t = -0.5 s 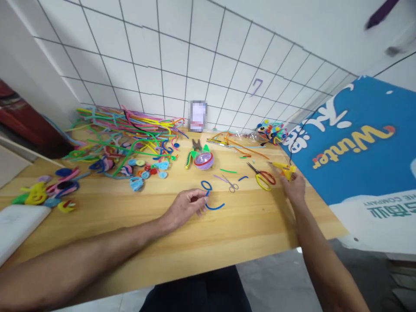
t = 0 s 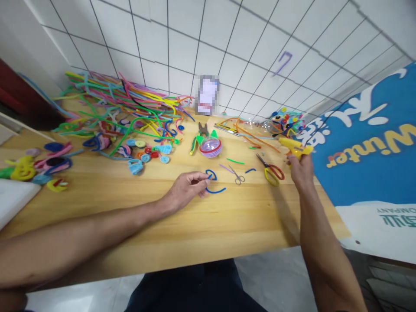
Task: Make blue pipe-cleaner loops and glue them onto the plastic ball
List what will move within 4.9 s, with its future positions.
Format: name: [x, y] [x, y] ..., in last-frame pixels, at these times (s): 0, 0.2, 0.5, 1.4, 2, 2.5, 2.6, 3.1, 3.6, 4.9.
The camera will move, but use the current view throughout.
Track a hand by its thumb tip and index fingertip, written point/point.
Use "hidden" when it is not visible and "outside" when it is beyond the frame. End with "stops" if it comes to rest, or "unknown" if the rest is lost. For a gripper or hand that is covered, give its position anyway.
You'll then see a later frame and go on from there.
yellow hot glue gun: hidden [263, 150] [245, 166] [240, 171] stops
left hand: [215, 184]/[212, 183] [213, 179]/[209, 177] stops

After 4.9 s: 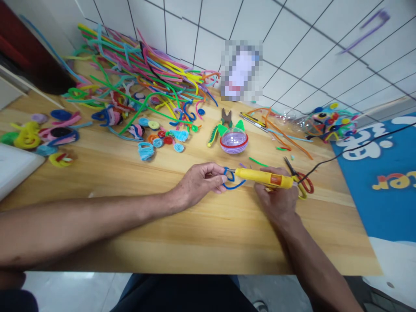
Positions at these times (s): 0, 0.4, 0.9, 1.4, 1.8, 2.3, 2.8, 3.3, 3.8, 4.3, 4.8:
yellow hot glue gun: [266, 179] [266, 179] [267, 179] [266, 179] [267, 180] [394, 171] [333, 181] [336, 183] stops
left hand: [232, 181]/[227, 177] [231, 181]/[227, 177] [231, 181]/[227, 177] [232, 182]/[227, 177] [232, 182]/[227, 178] [233, 182]/[226, 179] [235, 184]/[227, 179] [235, 180]/[226, 176] [230, 173]/[220, 169] [229, 170]/[223, 167] [229, 170]/[225, 169]
right hand: [259, 180]/[259, 172] [259, 180]/[260, 171] [259, 180]/[260, 171] [260, 180]/[260, 170] [260, 179]/[260, 170] [351, 166]/[354, 168] [323, 183]/[331, 185] [304, 190]/[309, 190] [240, 171]/[252, 166] [235, 173]/[236, 171] [233, 171]/[229, 169]

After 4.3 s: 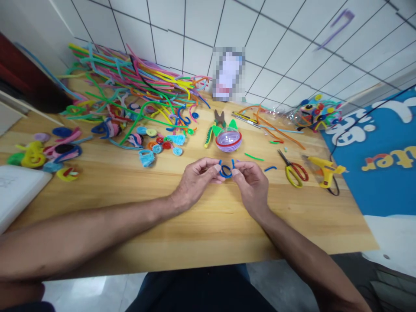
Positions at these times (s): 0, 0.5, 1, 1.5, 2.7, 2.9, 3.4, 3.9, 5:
left hand: [227, 167]/[221, 165] [227, 167]/[223, 167] [227, 169]/[224, 169] [228, 171]/[224, 169] [228, 171]/[225, 171] stops

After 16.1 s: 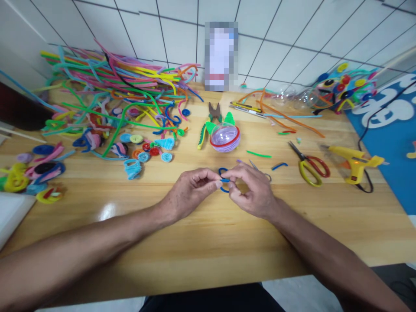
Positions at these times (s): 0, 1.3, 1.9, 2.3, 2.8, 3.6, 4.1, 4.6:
looped blue pipe cleaner: [224, 180] [226, 176] [227, 173] [227, 173] [225, 171] [227, 176] stops
left hand: [225, 184]/[223, 186] [217, 177]/[214, 181] [225, 182]/[219, 179] [222, 177]/[216, 182] [219, 174]/[211, 181] [222, 178]/[211, 184] [222, 181]/[212, 186] [221, 182]/[214, 187]
right hand: [232, 180]/[220, 179] [222, 182]/[221, 168] [227, 179]/[224, 181] [226, 180]/[224, 181] [224, 179]/[219, 178] [236, 179]/[228, 180] [238, 181]/[231, 183] [240, 182]/[233, 183]

